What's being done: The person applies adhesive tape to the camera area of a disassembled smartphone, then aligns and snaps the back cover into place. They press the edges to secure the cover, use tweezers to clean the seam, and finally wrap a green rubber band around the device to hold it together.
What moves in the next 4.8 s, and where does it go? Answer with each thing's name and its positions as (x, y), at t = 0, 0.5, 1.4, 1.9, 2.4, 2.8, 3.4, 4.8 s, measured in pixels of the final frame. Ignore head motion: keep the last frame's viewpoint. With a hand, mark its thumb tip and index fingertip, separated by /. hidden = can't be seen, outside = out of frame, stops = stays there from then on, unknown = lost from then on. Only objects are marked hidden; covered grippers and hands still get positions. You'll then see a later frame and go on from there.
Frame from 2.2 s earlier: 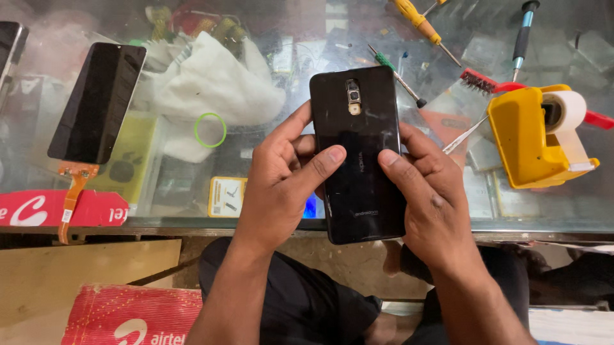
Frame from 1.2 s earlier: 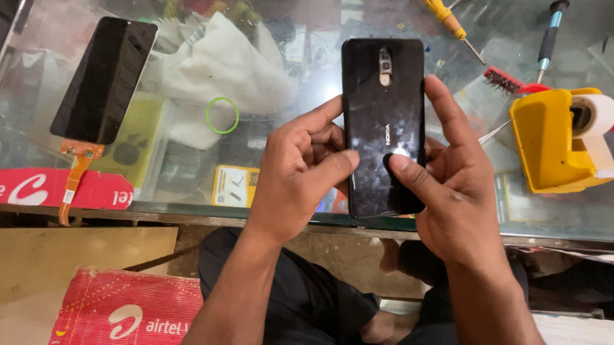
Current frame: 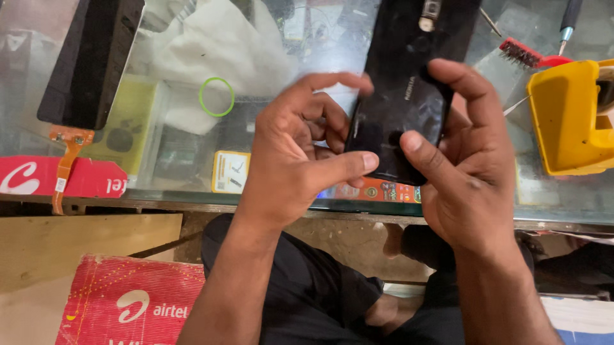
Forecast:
black Nokia smartphone: (411, 84) (402, 101) (396, 116) (394, 118) (382, 141) (372, 143) (358, 102) (358, 100)
metal tweezers: (508, 110) (508, 110) (508, 110) (508, 110) (508, 110) (508, 110) (482, 247) (432, 216)
left hand: (378, 159)/(372, 78) (381, 177)/(403, 144) (381, 159)/(402, 139) (390, 171)/(410, 126) (402, 177)/(414, 146) (402, 176)/(427, 140) (380, 123)/(408, 86) (378, 115)/(401, 84)
right hand: (408, 136)/(447, 63) (426, 133)/(417, 74) (420, 178)/(411, 91) (451, 159)/(416, 101) (477, 200)/(403, 110) (469, 148)/(452, 95) (460, 217)/(481, 210) (454, 201)/(418, 185)

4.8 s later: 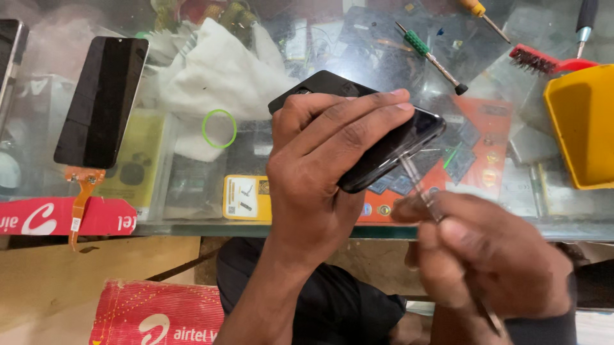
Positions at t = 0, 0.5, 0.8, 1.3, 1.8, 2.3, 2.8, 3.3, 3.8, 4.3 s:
black Nokia smartphone: (357, 127) (357, 129) (354, 129) (353, 126) (352, 124) (350, 120) (347, 120) (348, 121) (341, 122) (348, 120)
metal tweezers: (449, 241) (460, 218) (434, 224) (431, 237) (459, 220) (417, 231) (415, 228) (422, 216) (443, 213) (420, 222)
left hand: (379, 141)/(401, 109) (375, 145)/(398, 109) (375, 143)/(396, 110) (373, 143)/(395, 106) (378, 141)/(387, 117) (386, 145)/(383, 107) (379, 140)/(380, 110) (376, 140)/(382, 113) (373, 140)/(365, 111) (368, 133)/(368, 115)
right hand: (472, 223)/(432, 205) (428, 199)/(409, 185) (433, 198)/(453, 181) (450, 225)/(408, 225) (451, 219)/(471, 191) (429, 223)/(455, 213) (446, 209)/(413, 192) (427, 204)/(446, 195) (437, 201)/(465, 201) (416, 201)/(445, 204)

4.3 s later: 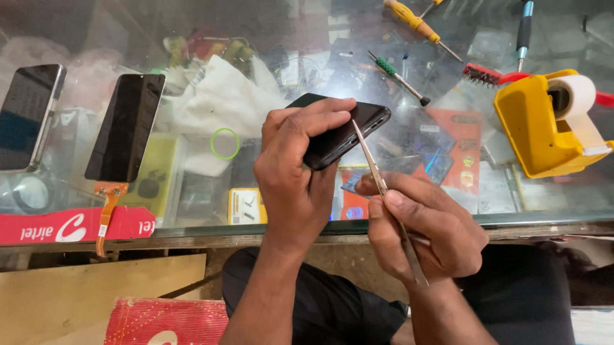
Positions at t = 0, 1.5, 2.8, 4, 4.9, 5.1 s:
metal tweezers: (389, 203) (430, 197) (386, 215) (391, 203) (381, 204) (401, 196)
left hand: (346, 138)/(342, 123) (339, 136)/(331, 124) (344, 149)/(340, 132) (345, 148)/(345, 130) (344, 152)/(347, 128) (345, 153)/(349, 128)
right hand: (387, 189)/(407, 188) (422, 190)/(440, 183) (384, 206)/(403, 209) (390, 202)/(409, 193) (378, 210)/(394, 193) (407, 200)/(411, 184)

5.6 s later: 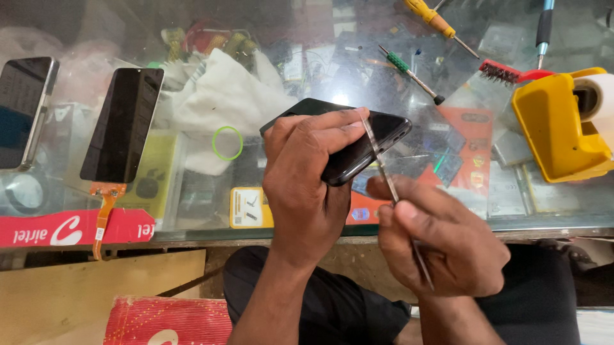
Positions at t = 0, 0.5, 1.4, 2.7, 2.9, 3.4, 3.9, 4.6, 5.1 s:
black Nokia smartphone: (337, 137) (343, 140) (340, 138) (343, 138) (342, 139) (343, 140) (347, 141) stops
metal tweezers: (397, 203) (426, 176) (414, 182) (422, 187) (411, 187) (429, 175) (431, 184) (378, 217) (423, 204)
left hand: (354, 152)/(358, 133) (360, 156)/(371, 134) (358, 157)/(372, 136) (363, 159)/(378, 137) (360, 161)/(376, 138) (365, 160)/(376, 138) (365, 158)/(376, 137) (384, 169)/(378, 137) (373, 157)/(378, 139)
right hand: (395, 200)/(413, 198) (419, 185)/(432, 176) (413, 182)/(430, 176) (419, 181)/(435, 177) (410, 186)/(425, 185) (425, 183)/(439, 181) (415, 186)/(443, 192) (378, 215)/(402, 217) (418, 210)/(442, 208)

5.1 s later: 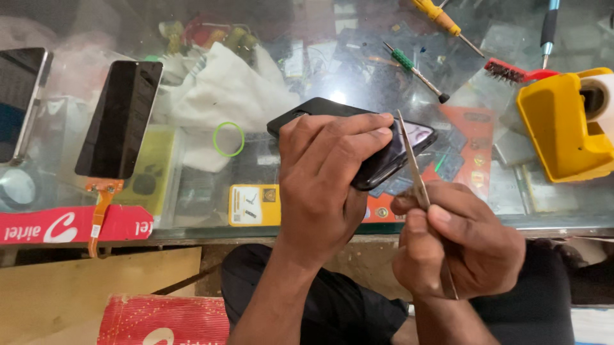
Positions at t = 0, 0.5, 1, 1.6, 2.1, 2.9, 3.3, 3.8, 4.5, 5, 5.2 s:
metal tweezers: (426, 203) (416, 202) (416, 204) (414, 193) (424, 186) (429, 190) (417, 194) (426, 185) (505, 175) (379, 213) (266, 340)
left hand: (377, 154)/(383, 136) (376, 153)/(381, 137) (372, 156)/(384, 136) (383, 156)/(390, 137) (380, 159)/(390, 137) (373, 159)/(388, 138) (366, 161)/(386, 140) (374, 160)/(388, 143) (371, 162)/(386, 138) (372, 148)/(364, 126) (368, 145)/(377, 125)
right hand: (421, 208)/(446, 207) (414, 209)/(432, 205) (417, 199)/(439, 192) (411, 196)/(428, 188) (421, 188)/(435, 182) (421, 185)/(439, 183) (417, 184)/(433, 179) (427, 181)/(438, 178) (496, 190)/(479, 165) (325, 288)/(325, 204) outside

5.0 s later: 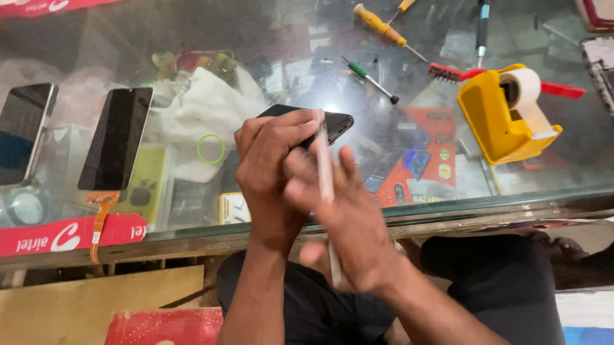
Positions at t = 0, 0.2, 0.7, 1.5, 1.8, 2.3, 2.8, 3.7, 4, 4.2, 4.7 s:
metal tweezers: (327, 196) (243, 317) (313, 321) (254, 323) (229, 323) (226, 331) (222, 338) hidden hidden hidden hidden
right hand: (285, 262)/(281, 191) outside (322, 314)/(309, 315) (294, 292)/(274, 293) (295, 292)/(275, 291) (283, 287)/(264, 282) (288, 293)/(274, 285) (283, 296)/(269, 290) (289, 289)/(274, 286) (288, 294)/(273, 285) (291, 279)/(275, 272)

